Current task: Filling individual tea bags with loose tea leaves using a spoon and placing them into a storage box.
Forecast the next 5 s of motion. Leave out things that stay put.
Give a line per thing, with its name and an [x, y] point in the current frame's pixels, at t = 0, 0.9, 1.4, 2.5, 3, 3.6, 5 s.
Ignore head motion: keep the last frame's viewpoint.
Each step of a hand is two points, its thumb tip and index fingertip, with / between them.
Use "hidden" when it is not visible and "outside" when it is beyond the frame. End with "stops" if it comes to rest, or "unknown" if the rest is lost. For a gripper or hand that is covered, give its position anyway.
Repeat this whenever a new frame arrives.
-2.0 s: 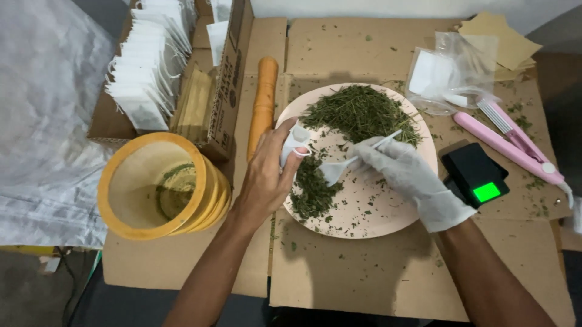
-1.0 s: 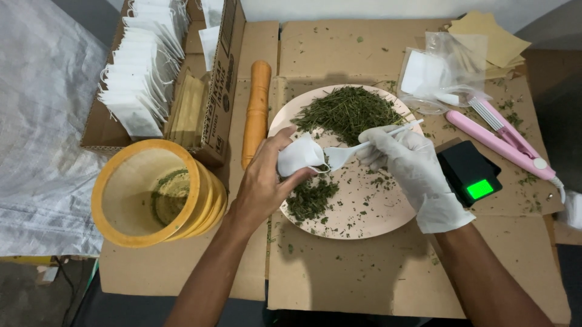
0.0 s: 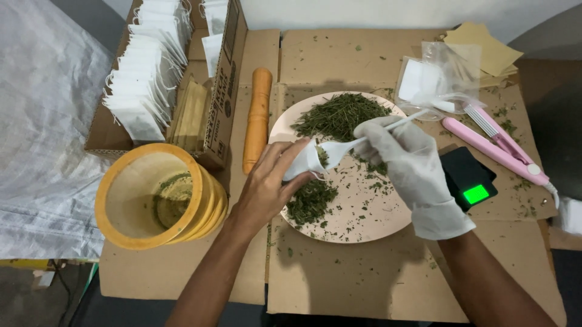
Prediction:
white plastic spoon: [356, 143] [348, 146] [362, 148] [338, 172] [366, 153] [337, 171] [344, 150]
white drawstring tea bag: [305, 161] [300, 159] [300, 159] [292, 150] [293, 150] [295, 150] [297, 154]
left hand: [313, 177]/[309, 142] [306, 170]/[302, 138] [306, 168]/[301, 140] [298, 156]/[291, 130] [300, 156]/[292, 130] [302, 157]/[296, 130] [303, 167]/[295, 134]
right hand: [362, 129]/[356, 133] [346, 145]/[357, 169] [373, 137]/[363, 144] [342, 171]/[336, 166] [373, 147]/[369, 155] [338, 162]/[337, 172] [361, 135]/[360, 154]

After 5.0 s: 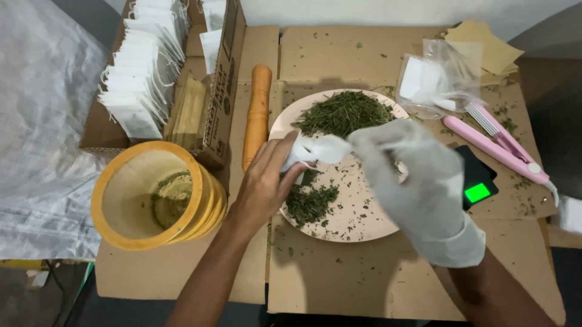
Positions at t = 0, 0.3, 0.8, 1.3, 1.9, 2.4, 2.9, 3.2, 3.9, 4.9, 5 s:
white plastic spoon: [348, 148] [357, 150] [335, 174] [328, 175] [336, 176] [334, 168] [342, 167] [340, 168] [357, 166] [329, 141] [333, 143]
white drawstring tea bag: [298, 153] [295, 147] [292, 148] [287, 145] [288, 147] [289, 148] [289, 148] [290, 148] [296, 151] [298, 151] [299, 148]
left hand: [304, 165]/[296, 133] [300, 156]/[289, 128] [298, 156]/[288, 128] [294, 152]/[283, 125] [294, 153]/[285, 126] [296, 155]/[286, 127] [293, 155]/[285, 128] [293, 156]/[285, 129] [301, 160]/[294, 131] stops
right hand: [366, 134]/[365, 152] [365, 142]/[356, 147] [348, 176]/[345, 170] [336, 187]/[331, 173] [350, 180]/[342, 169] [349, 173]/[344, 163] [353, 170]/[348, 159] [348, 174]/[344, 161] [366, 156]/[360, 155] [327, 140]/[315, 150] [326, 143]/[323, 142]

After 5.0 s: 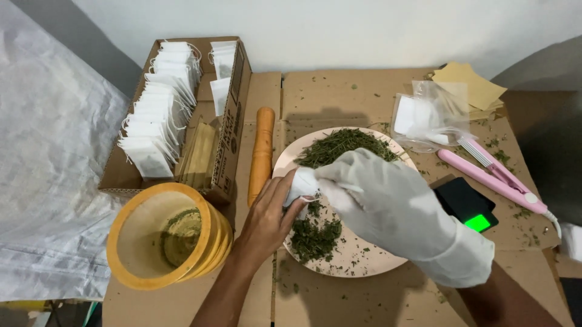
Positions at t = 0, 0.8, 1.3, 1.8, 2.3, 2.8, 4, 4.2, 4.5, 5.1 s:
white plastic spoon: [333, 183] [362, 229] stops
white drawstring tea bag: [302, 185] [303, 192] [323, 192] [335, 209] [333, 199] [331, 201] [331, 209] [332, 207] [327, 205] [328, 202]
left hand: [302, 200]/[296, 169] [304, 202]/[300, 175] [308, 202]/[312, 191] [318, 219]/[320, 212] [314, 212]/[318, 207] [312, 213]/[315, 207] [318, 220]/[320, 217] [318, 221]/[322, 218] [315, 213]/[312, 212] [312, 213]/[312, 214]
right hand: [325, 183]/[323, 181] [383, 235]/[384, 235] [340, 190]/[339, 179] [328, 191]/[334, 189] [332, 212]/[336, 200] [326, 220]/[333, 209] [317, 221]/[319, 206] [317, 227]/[320, 207] [321, 227]/[325, 212] [317, 223]/[320, 210]

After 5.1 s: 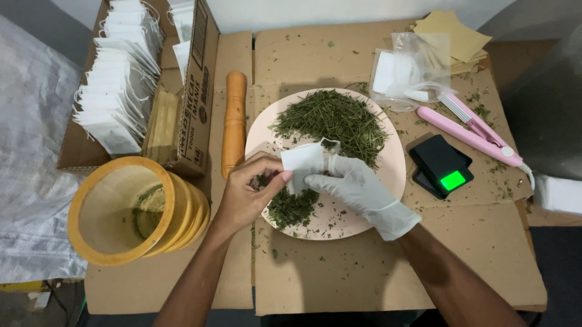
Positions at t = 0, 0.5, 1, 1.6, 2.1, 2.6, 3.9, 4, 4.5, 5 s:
white drawstring tea bag: [303, 165] [307, 167] [309, 167] [311, 171] [314, 169] [313, 171] [293, 161] [292, 160] [291, 162] [296, 158]
left hand: [287, 178]/[287, 178] [291, 182]/[296, 175] [291, 184]/[292, 180] [296, 191]/[296, 188] [298, 192]/[298, 189] [297, 191]/[295, 181] [289, 183]/[275, 191] [287, 179]/[276, 190] [288, 180]/[283, 183] [289, 175]/[290, 170]
right hand: [291, 186]/[295, 173] [300, 180]/[299, 165] [294, 180]/[294, 166] [286, 187]/[294, 169] [289, 187]/[290, 168] [292, 182]/[295, 167] [458, 133]/[449, 132] [481, 163]/[473, 148] [462, 169]/[467, 159] [445, 153]/[449, 147]

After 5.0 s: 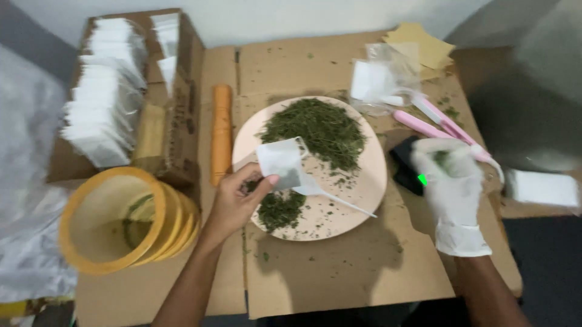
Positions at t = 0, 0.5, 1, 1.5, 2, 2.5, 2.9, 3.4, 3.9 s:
white drawstring tea bag: [281, 163] [280, 163] [277, 170] [277, 170] [277, 167] [278, 168] [284, 171] [384, 143] [423, 145]
left hand: [275, 180]/[276, 175] [275, 179]/[272, 178] [278, 179]/[280, 179] [278, 178]/[277, 175] [277, 187]/[271, 182] [284, 190]/[281, 173] [283, 193]/[287, 175] [281, 177]/[285, 172] [298, 177]/[301, 165]
right hand: [419, 152]/[422, 146] [287, 184]/[288, 178] [286, 187]/[287, 172] [293, 186]/[291, 174] [293, 185]/[290, 175] [285, 188]/[288, 172] [285, 185]/[287, 166] [400, 134]/[400, 135] [459, 133]/[480, 122]

